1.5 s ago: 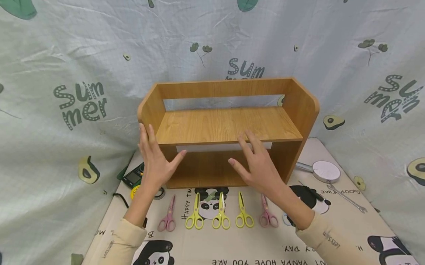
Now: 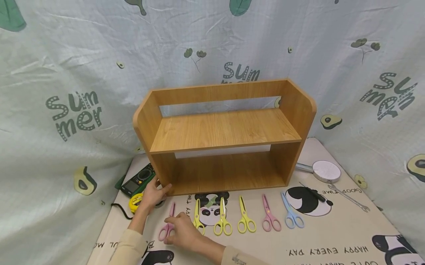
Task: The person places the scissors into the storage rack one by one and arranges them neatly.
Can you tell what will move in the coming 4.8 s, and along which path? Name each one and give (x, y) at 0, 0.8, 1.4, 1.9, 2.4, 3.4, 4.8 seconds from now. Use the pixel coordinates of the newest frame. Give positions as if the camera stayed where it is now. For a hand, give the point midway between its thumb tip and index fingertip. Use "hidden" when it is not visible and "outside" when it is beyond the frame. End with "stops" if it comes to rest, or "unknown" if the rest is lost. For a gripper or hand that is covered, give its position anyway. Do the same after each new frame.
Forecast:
pink scissors: (169, 225) (168, 225) (167, 225) (167, 225) (169, 225) (179, 206) (165, 139)
right hand: (161, 232) (163, 234) (165, 236) (167, 236) (168, 236) (175, 202) (164, 143)

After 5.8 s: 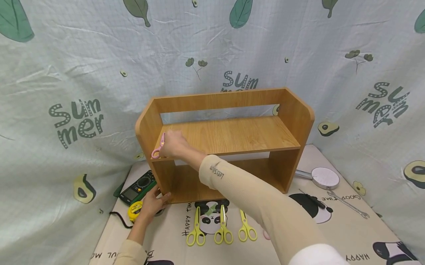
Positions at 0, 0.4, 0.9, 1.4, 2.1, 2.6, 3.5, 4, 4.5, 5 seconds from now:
yellow scissors: (196, 230) (196, 230) (196, 230) (196, 230) (197, 230) (197, 230) (195, 231) (192, 229) (189, 218) (188, 188)
right hand: (158, 153) (159, 150) (181, 180) (194, 224) (195, 237) (196, 236) (195, 237) (192, 235) (190, 225) (189, 195)

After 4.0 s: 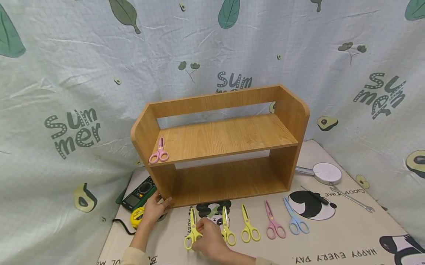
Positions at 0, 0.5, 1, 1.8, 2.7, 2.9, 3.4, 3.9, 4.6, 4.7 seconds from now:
yellow scissors: (193, 233) (189, 221) (186, 191) (183, 147) stops
right hand: (193, 238) (189, 228) (187, 198) (184, 155) (180, 152) (181, 152) (182, 151) (182, 152) (185, 144) (186, 141)

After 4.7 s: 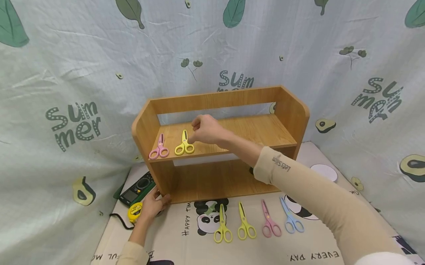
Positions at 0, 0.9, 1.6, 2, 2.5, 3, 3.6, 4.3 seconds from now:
yellow scissors: (222, 227) (222, 227) (223, 227) (223, 227) (223, 227) (222, 227) (220, 227) (220, 216)
right hand: (188, 139) (221, 211) (222, 231) (223, 232) (223, 232) (222, 232) (220, 232) (219, 223)

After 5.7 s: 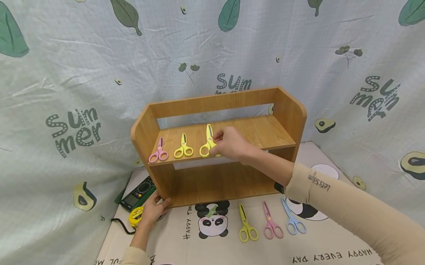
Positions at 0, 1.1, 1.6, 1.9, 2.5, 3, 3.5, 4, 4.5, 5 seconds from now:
right hand: (209, 149) (208, 146) (207, 146) (207, 146) (207, 148) (219, 147) (237, 183) (242, 216) (247, 232) (247, 232)

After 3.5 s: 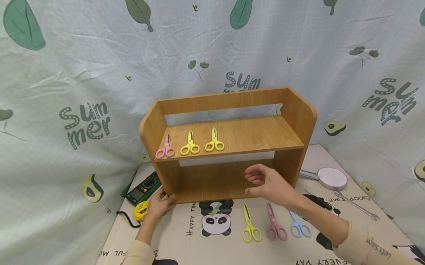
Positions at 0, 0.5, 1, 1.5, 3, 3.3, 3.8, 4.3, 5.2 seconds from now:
yellow scissors: (250, 226) (250, 226) (250, 225) (250, 225) (247, 226) (247, 223) (250, 214) (252, 193) (243, 139)
right hand: (242, 182) (247, 216) (251, 231) (251, 232) (249, 234) (250, 233) (253, 223) (255, 203) (244, 149)

